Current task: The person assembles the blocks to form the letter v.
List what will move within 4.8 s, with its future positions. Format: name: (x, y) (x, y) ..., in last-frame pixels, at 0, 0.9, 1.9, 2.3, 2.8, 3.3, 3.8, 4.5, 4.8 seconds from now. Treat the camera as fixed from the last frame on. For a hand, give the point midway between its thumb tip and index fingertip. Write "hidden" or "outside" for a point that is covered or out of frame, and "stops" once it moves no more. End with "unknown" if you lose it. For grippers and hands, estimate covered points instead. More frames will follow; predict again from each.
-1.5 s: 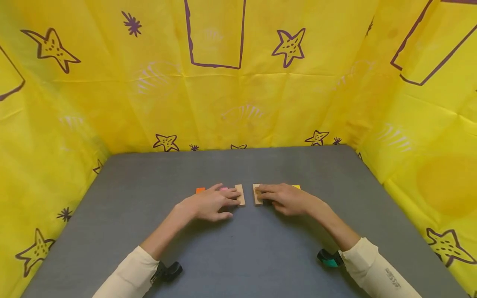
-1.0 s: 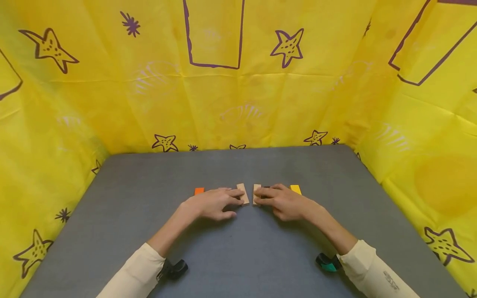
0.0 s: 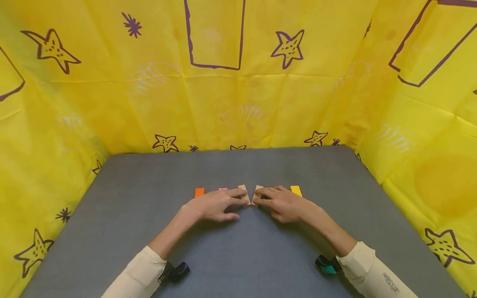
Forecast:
dark brown block: (270, 194) (270, 194) (270, 194) (270, 194) (271, 197) (276, 197) (273, 183) (262, 178) (263, 179)
right hand: (258, 206) (259, 206) (265, 195) (269, 199) (269, 202) (271, 200) (268, 186) (258, 182) (262, 181)

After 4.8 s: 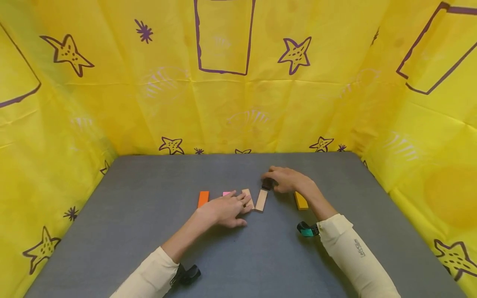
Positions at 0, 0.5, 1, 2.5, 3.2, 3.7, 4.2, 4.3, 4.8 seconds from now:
right hand: (266, 185) (264, 188) (263, 188) (264, 186) (281, 187) (292, 197) (298, 206) stops

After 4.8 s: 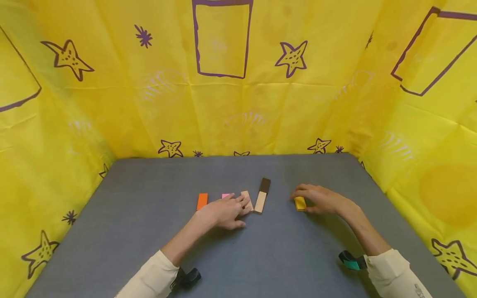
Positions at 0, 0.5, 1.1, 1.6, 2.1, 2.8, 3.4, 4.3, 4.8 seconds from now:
yellow block: (300, 202) (300, 201) (290, 187) (275, 172) (270, 172) stops
right hand: (296, 207) (296, 206) (287, 189) (271, 175) (266, 173) stops

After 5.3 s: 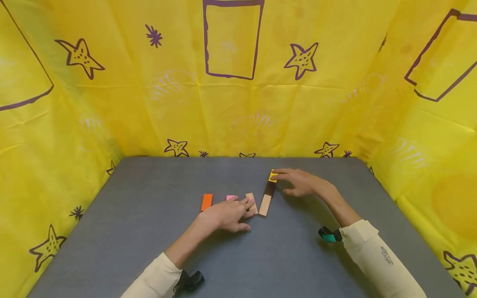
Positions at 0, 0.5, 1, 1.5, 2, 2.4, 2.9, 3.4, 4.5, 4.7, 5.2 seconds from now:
pink block: (230, 198) (230, 198) (230, 198) (230, 198) (230, 198) (230, 198) (231, 205) (231, 206) (234, 204) (236, 200) (245, 187)
right hand: (276, 186) (275, 196) stops

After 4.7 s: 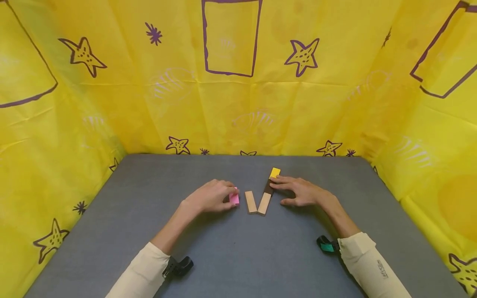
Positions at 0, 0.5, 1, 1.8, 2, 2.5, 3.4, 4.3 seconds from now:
pink block: (234, 198) (243, 185) (246, 182) stops
left hand: (235, 201) (242, 189) (246, 182) (248, 186) stops

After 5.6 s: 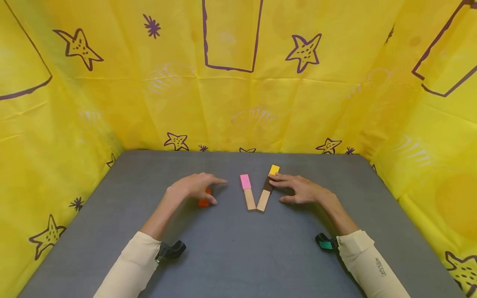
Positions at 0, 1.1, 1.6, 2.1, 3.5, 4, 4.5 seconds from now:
orange block: (204, 199) (205, 197) (211, 188) (226, 174) (242, 167) stops
left hand: (218, 194) (207, 203) (212, 194) (228, 179) (244, 169) stops

